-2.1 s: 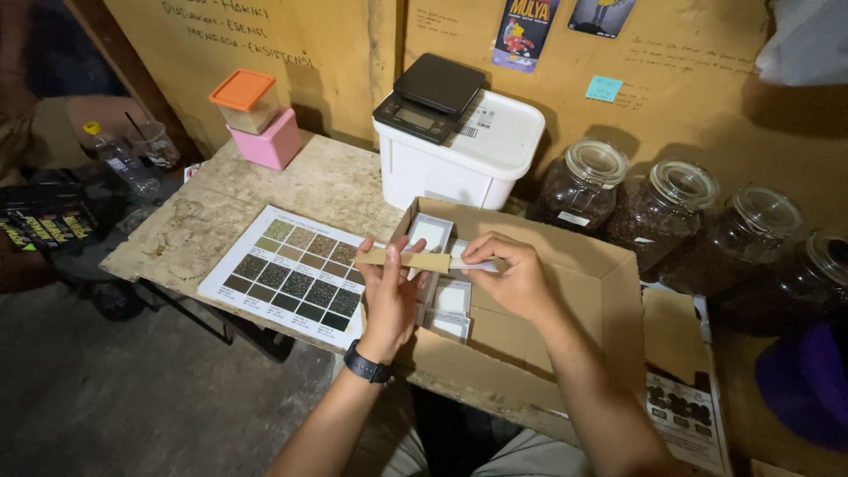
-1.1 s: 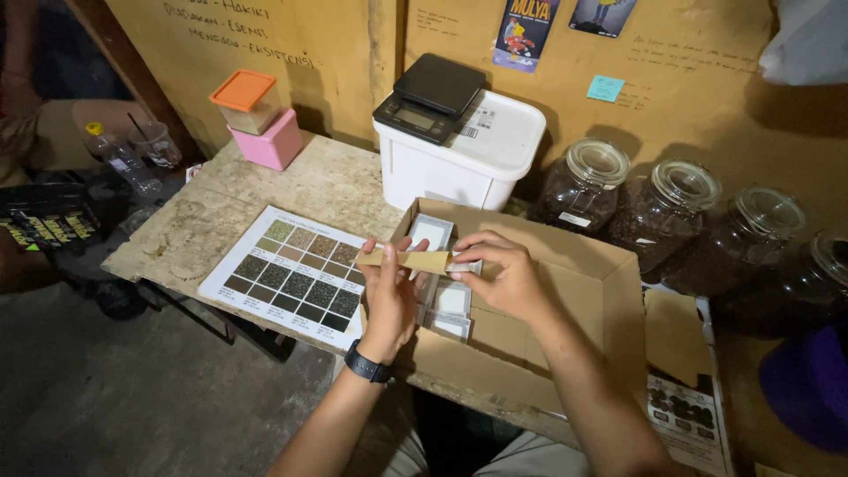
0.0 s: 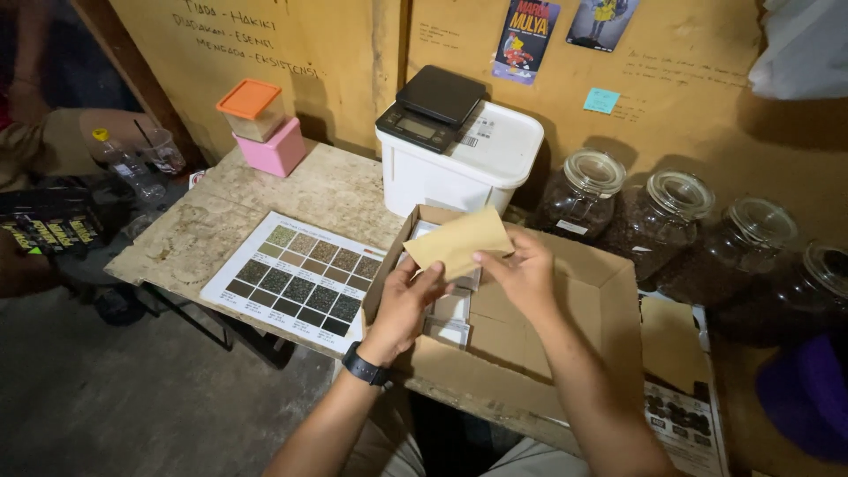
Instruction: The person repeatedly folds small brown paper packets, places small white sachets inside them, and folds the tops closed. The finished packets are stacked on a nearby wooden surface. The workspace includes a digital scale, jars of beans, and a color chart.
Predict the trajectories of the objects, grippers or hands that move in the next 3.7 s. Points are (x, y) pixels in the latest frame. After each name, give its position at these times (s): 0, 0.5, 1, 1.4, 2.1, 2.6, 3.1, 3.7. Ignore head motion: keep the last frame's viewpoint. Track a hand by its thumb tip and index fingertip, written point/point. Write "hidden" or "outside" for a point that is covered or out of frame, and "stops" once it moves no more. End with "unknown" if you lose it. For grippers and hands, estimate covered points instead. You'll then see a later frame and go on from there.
brown paper packet: (458, 244) (457, 270) (450, 290) (445, 291) (444, 299) (443, 252) (452, 239) (464, 264)
left hand: (443, 260)/(443, 248) (459, 305)/(447, 262) (458, 296)/(445, 288) (451, 289)/(440, 287) (429, 268)/(430, 285) (444, 279)/(438, 275) (439, 279)/(436, 296) (448, 290)/(447, 294)
right hand: (479, 257)/(493, 235) (470, 258)/(488, 221) (453, 273)/(462, 295) (460, 270)/(468, 298) (452, 265)/(461, 297) (455, 283)/(452, 274) (467, 261)/(462, 262) (483, 239)/(485, 244)

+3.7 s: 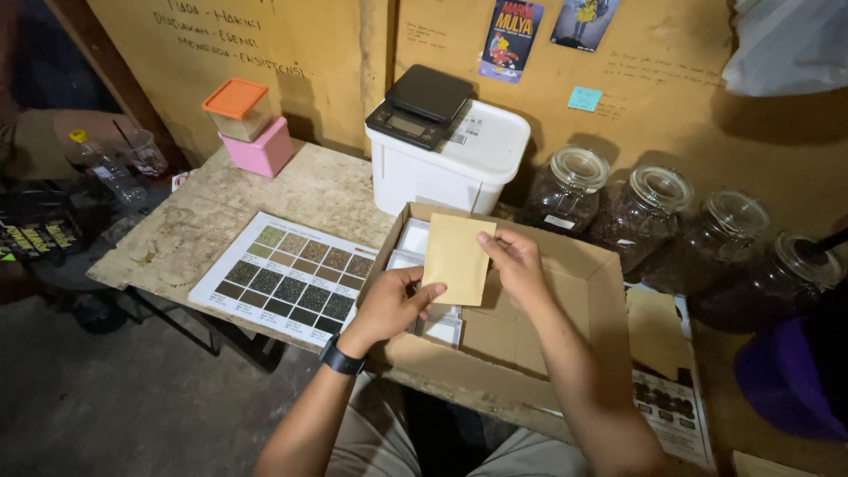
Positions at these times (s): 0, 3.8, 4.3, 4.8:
left hand: (443, 285)/(442, 289) (447, 309)/(434, 307) (454, 305)/(439, 305) (453, 304)/(438, 306)
right hand: (475, 235)/(477, 240) outside unknown

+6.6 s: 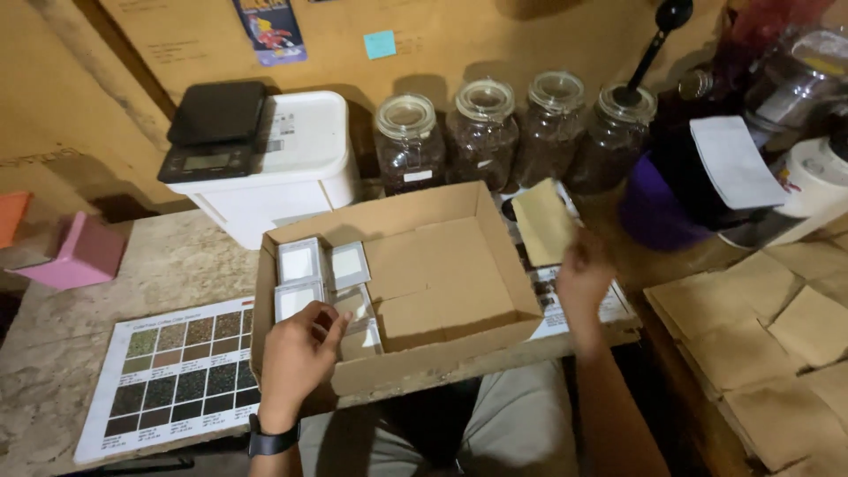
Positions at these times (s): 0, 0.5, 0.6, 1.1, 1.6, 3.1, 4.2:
brown paper packet: (545, 223) (435, 277) (398, 299) (354, 302) (349, 291) (318, 304) (309, 316)
left hand: (349, 317)/(335, 328) (333, 319)/(323, 310) (334, 323)/(327, 308) (315, 315)/(315, 327) (298, 305)/(299, 309) (353, 315)/(356, 316) (287, 306)/(304, 274)
right hand: (578, 247)/(580, 231) (486, 271)/(479, 254) (444, 282)/(433, 267) (392, 283)/(393, 272) (395, 283)/(400, 266) (375, 306)/(363, 322) (355, 348)/(343, 330)

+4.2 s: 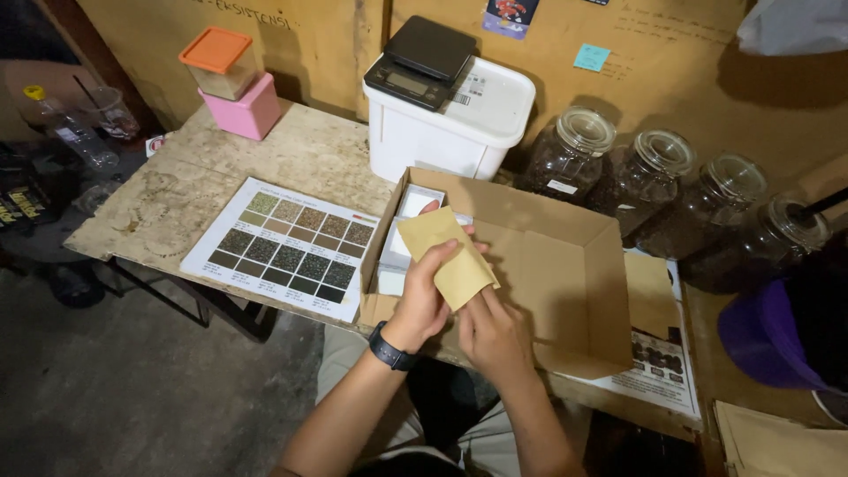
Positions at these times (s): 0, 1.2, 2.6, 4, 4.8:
brown paper packet: (447, 256) (451, 264) (405, 228) (399, 220) (438, 233)
left hand: (454, 237)/(467, 219) (457, 250)/(435, 210) (387, 205)/(368, 199) (406, 213)/(353, 198) (459, 251)/(401, 201)
right hand: (461, 304)/(460, 283) (448, 309)/(458, 313) (477, 253)/(470, 248) (488, 225)/(476, 229) (474, 239)/(469, 235)

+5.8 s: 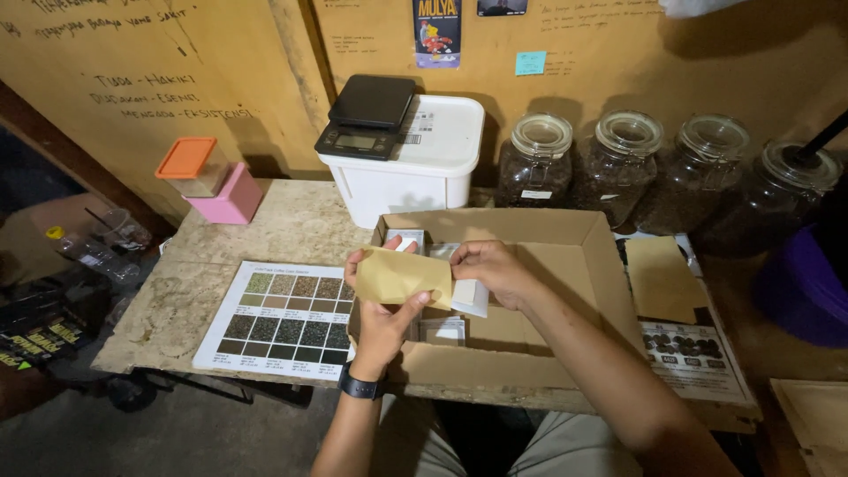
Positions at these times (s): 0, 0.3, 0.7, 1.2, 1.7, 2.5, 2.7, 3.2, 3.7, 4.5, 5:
brown paper packet: (404, 278) (401, 276) (402, 275) (397, 277) (411, 241) (378, 273) (378, 272) (380, 272) (389, 269) (436, 247) (433, 273)
white sachet: (468, 295) (466, 286) (464, 279) (456, 276) (466, 248) (430, 279) (427, 278) (421, 283) hidden hidden hidden
left hand: (428, 295)/(365, 253) (425, 291)/(361, 252) (423, 287)/(360, 251) (420, 286)/(356, 255) (410, 274)/(337, 250) (374, 269)/(343, 250) (373, 266)/(343, 249) (371, 266)/(348, 251) (395, 270)/(376, 246) (446, 284)/(434, 270) (441, 275)/(435, 274)
right hand: (453, 277)/(449, 265) (454, 266)/(456, 252) (452, 257)/(457, 242) (450, 272)/(447, 247) (456, 258)/(454, 252) (440, 277)/(427, 280) (438, 277)/(428, 281) (426, 288)/(423, 282) (427, 294)/(415, 277) (455, 249)/(461, 221) (431, 265)/(438, 269)

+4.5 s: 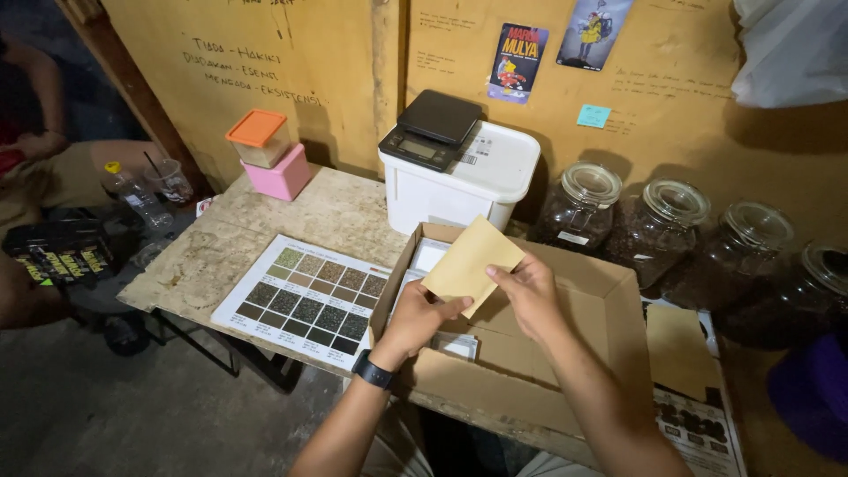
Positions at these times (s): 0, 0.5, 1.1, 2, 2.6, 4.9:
brown paper packet: (472, 265) (466, 289) (457, 301) (466, 274) (464, 265) outside
left hand: (477, 301)/(466, 286) (475, 292)/(467, 289) (455, 272)/(455, 288) (466, 287)/(461, 285) (455, 281)/(456, 285) unknown
right hand: (488, 272)/(498, 247) (465, 281)/(470, 286) (461, 289)/(473, 314) (466, 285)/(472, 296) (466, 295)/(465, 290) outside

